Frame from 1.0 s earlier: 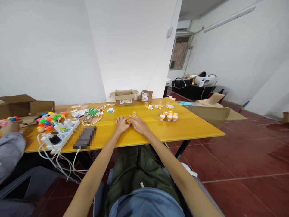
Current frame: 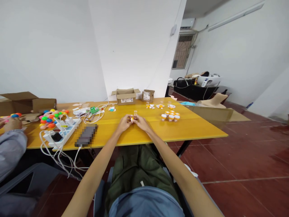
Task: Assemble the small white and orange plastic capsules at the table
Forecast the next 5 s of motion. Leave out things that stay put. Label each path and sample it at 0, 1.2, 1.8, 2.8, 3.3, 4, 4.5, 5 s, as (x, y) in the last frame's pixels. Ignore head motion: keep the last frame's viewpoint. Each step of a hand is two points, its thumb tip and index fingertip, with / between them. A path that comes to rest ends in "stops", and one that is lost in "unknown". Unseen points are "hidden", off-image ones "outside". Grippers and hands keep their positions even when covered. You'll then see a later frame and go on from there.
left hand: (134, 122)/(132, 118) (135, 123)/(133, 119) (135, 122)/(132, 119) (134, 123)/(132, 120) (133, 123)/(133, 120) (127, 120)/(128, 117) stops

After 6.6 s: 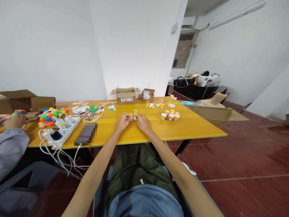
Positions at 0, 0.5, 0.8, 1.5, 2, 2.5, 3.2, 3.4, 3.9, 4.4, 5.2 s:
right hand: (138, 120)/(133, 120) (134, 117)/(132, 118) (133, 118)/(131, 119) stops

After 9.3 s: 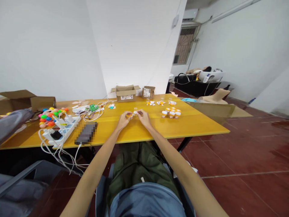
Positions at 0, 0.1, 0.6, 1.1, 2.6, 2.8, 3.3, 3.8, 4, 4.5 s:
left hand: (132, 117)/(133, 114) (132, 117)/(133, 114) (135, 116)/(136, 116) (135, 116)/(136, 116) (136, 113)/(137, 113) stops

